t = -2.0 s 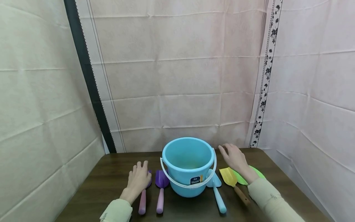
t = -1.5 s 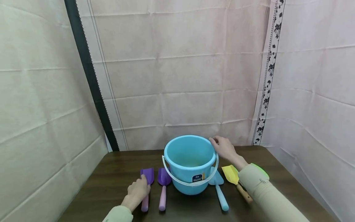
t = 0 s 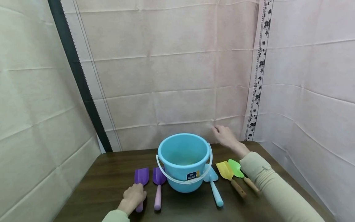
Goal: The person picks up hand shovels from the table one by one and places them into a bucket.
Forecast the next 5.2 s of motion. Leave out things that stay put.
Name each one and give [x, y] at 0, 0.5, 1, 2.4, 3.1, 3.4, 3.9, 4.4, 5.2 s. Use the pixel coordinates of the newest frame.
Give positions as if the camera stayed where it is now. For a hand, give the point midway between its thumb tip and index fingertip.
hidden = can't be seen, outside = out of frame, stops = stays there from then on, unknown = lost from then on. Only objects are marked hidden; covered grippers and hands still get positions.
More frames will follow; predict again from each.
purple shovel with lilac handle: [141, 186] [141, 186] [142, 176] [159, 148] [175, 152] [178, 153] [181, 155] [183, 160] [185, 162]
left hand: [142, 194] [140, 194] [140, 184] [155, 154] [171, 153] [175, 154] [178, 156] [180, 160] [183, 163]
right hand: [211, 130] [199, 138] [201, 142] stops

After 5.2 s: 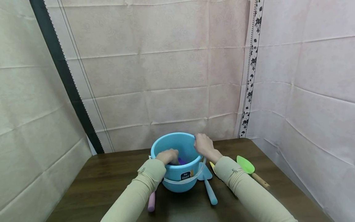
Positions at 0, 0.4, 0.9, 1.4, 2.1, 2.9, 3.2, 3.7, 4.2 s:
purple shovel with lilac handle: [153, 194] [153, 194] [153, 194] [153, 194] [153, 194] [155, 187] [154, 187] [152, 186] [151, 184]
left hand: [176, 163] [176, 164] [175, 164] [175, 163] [145, 138] [156, 188] [154, 191] [152, 191] [150, 190]

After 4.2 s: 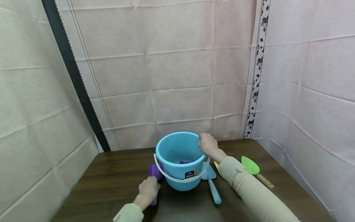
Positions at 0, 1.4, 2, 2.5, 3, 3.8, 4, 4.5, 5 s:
purple shovel with lilac handle: [155, 181] [153, 177] [153, 175] [152, 173] [152, 171] [152, 168] [151, 167] [149, 162] [148, 158]
left hand: [154, 187] [154, 182] [153, 181] [153, 178] [153, 176] [152, 174] [152, 172] [149, 168] [148, 164]

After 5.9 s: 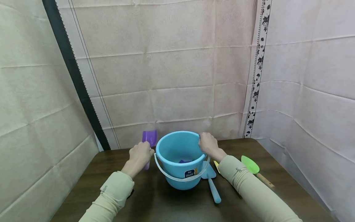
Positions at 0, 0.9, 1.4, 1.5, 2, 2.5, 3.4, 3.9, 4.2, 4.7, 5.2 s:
purple shovel with lilac handle: [149, 148] [166, 146] [173, 149] [174, 150] [177, 154] [181, 158] [181, 160] [181, 161] [181, 161] [177, 162] [177, 162]
left hand: [149, 153] [165, 151] [173, 151] [174, 151] [176, 154] [179, 160] [179, 161] [179, 162] [181, 161] [171, 138] [155, 136]

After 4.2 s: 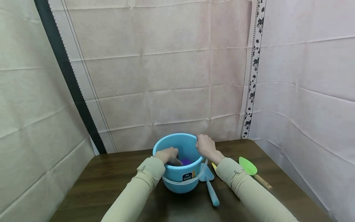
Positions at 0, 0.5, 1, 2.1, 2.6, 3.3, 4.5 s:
green trowel with wooden handle: [255, 175] [255, 175] [255, 175] [255, 175] [251, 173] [253, 174] [245, 165]
left hand: [178, 164] [168, 140] [152, 138] [155, 144] stops
right hand: [196, 141] [195, 142] [193, 140] [235, 158] [250, 170] [255, 176] [247, 167]

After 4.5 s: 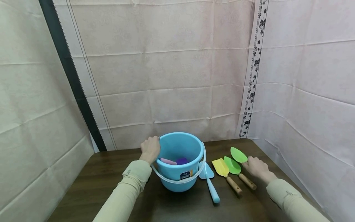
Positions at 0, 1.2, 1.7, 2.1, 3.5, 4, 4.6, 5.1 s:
green trowel with wooden handle: [246, 163] [240, 158] [238, 157] [237, 155] [231, 151] [229, 150] [227, 147] [221, 141]
right hand: [247, 166] [241, 160] [239, 158] [238, 157] [232, 153] [231, 152] [228, 149] [223, 143]

